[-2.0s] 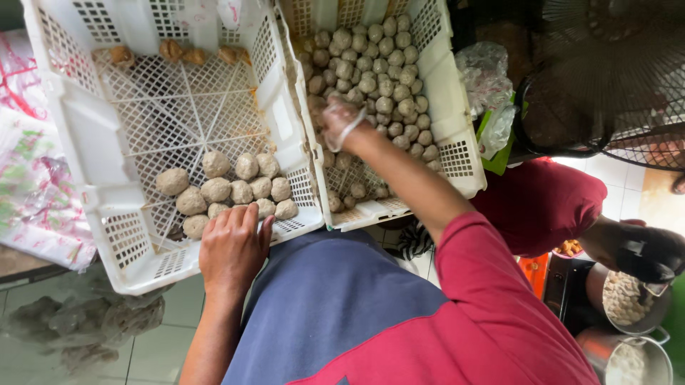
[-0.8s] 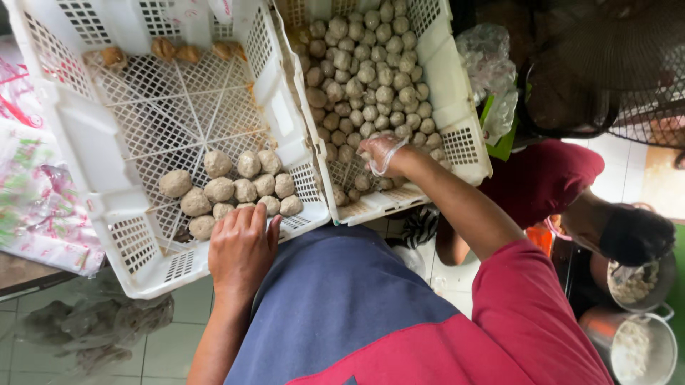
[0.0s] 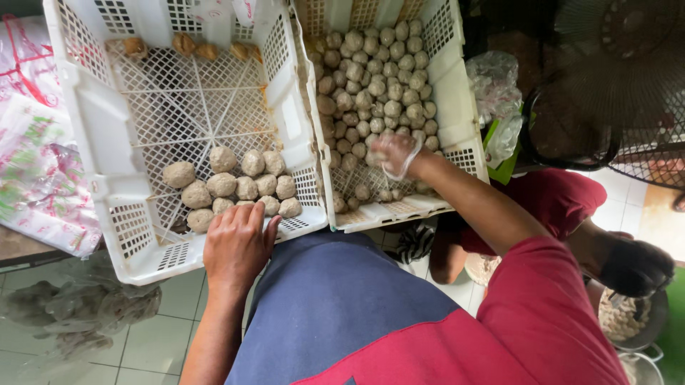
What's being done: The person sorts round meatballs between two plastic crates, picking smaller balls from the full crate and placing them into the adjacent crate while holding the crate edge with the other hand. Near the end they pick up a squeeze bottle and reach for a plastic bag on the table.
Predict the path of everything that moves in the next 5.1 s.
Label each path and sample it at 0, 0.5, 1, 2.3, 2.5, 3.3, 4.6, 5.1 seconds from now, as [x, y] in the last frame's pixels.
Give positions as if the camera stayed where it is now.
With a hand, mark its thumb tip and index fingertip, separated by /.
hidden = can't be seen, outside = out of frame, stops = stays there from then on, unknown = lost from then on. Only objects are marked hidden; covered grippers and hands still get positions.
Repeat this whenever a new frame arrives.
right hand: [379, 165]/[368, 148] [412, 175]/[398, 173] [414, 135]/[413, 121] [422, 158]/[411, 150] [409, 153]/[419, 146] [385, 172]/[383, 169] [422, 128]/[418, 115] [435, 178]/[434, 171]

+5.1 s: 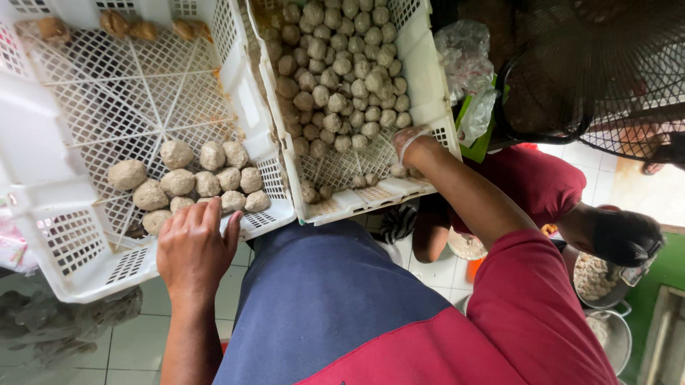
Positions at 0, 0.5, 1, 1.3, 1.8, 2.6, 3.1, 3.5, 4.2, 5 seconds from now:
left hand: [240, 214]/[215, 203] [240, 211]/[216, 200] [241, 203]/[218, 192] [241, 203]/[216, 192] [235, 203]/[209, 192] [230, 201]/[204, 189] [234, 205]/[210, 192] stops
right hand: [406, 160]/[405, 152] [381, 177]/[375, 164] [407, 149]/[394, 141] [380, 172]/[375, 165] [373, 101]/[371, 104] [368, 83]/[368, 85] [411, 158]/[395, 152] [416, 115]/[400, 102] [384, 55]/[377, 33] [323, 74]/[316, 61]

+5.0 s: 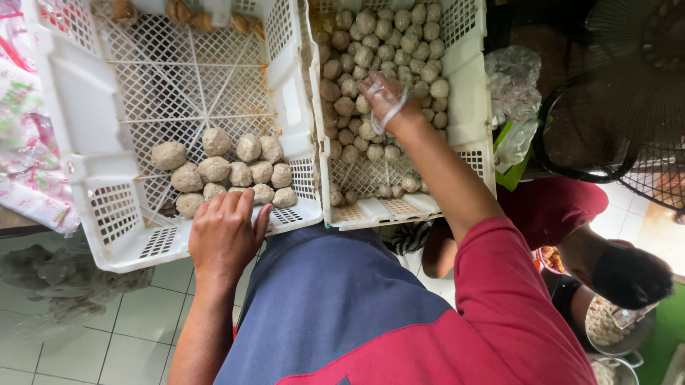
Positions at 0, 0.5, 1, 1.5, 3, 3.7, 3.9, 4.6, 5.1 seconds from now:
right hand: [366, 87]/[362, 74] [395, 87]/[393, 62] [356, 170]/[345, 167] [393, 128]/[397, 118] [428, 52]/[428, 59] [422, 176]/[410, 162] [428, 182]/[403, 167] [444, 182]/[442, 177] [425, 194]/[409, 175]

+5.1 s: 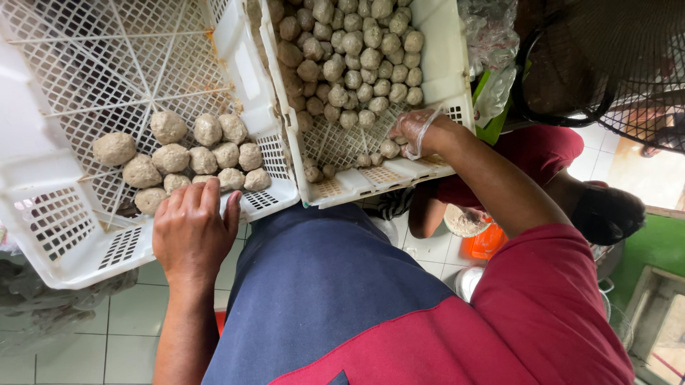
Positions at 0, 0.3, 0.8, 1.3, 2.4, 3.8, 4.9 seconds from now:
round grey meatball: hidden hidden hidden [409, 123] hidden [221, 82] [212, 52]
left hand: [237, 194]/[212, 182] [238, 191]/[213, 179] [225, 203]/[213, 197] [51, 214]/[14, 207] [95, 218]/[83, 210] outside [34, 230]/[20, 221]
right hand: [408, 154]/[390, 136] [415, 127]/[395, 113] [410, 140]/[389, 129] [394, 131]/[387, 118] [430, 135]/[425, 131] [218, 100]/[207, 71] [346, 145]/[342, 143]

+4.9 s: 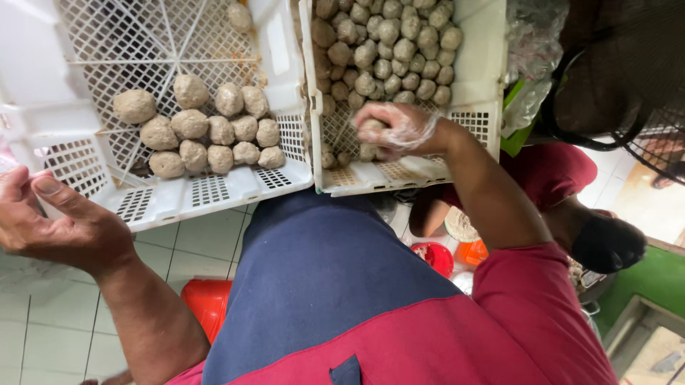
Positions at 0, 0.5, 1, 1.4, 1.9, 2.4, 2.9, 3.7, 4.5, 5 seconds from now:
round grey meatball: [371, 130] [264, 23] [249, 47] stops
round grey meatball: hidden hidden [406, 134] [251, 71] stops
round grey meatball: hidden hidden hidden hidden hidden [400, 119] [390, 126] [239, 94] [226, 50] [226, 50]
left hand: [45, 184]/[30, 172] [4, 192]/[3, 184] outside outside [3, 187]/outside [70, 174]/[34, 157] [47, 163]/[18, 154] [2, 191]/outside [51, 175]/[48, 171] [75, 169]/[67, 169]
right hand: [367, 137]/[363, 133] [408, 157]/[403, 141] [375, 146]/[389, 144] [281, 106]/[284, 68] [354, 164]/[351, 155] [406, 97]/[391, 107] [386, 128]/[375, 115] [203, 107]/[210, 83] [414, 106]/[408, 90] [419, 102]/[426, 98]

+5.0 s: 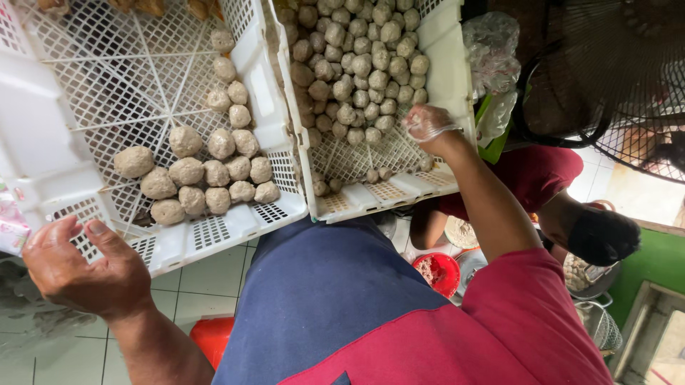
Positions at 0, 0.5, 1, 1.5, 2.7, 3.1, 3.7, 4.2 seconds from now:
left hand: [93, 232]/[84, 233] [101, 237]/[89, 236] [104, 233]/[94, 232] [103, 229]/[93, 230] [103, 229]/[94, 227] [105, 228]/[98, 228] [102, 226]/[94, 224] [95, 230]/[88, 230]
right hand: [405, 124]/[412, 119] [416, 90]/[418, 78] [411, 95]/[414, 91] [359, 113]/[361, 110] [348, 119]/[342, 99] [323, 119]/[320, 109] [325, 134]/[319, 129] [366, 94]/[346, 106]

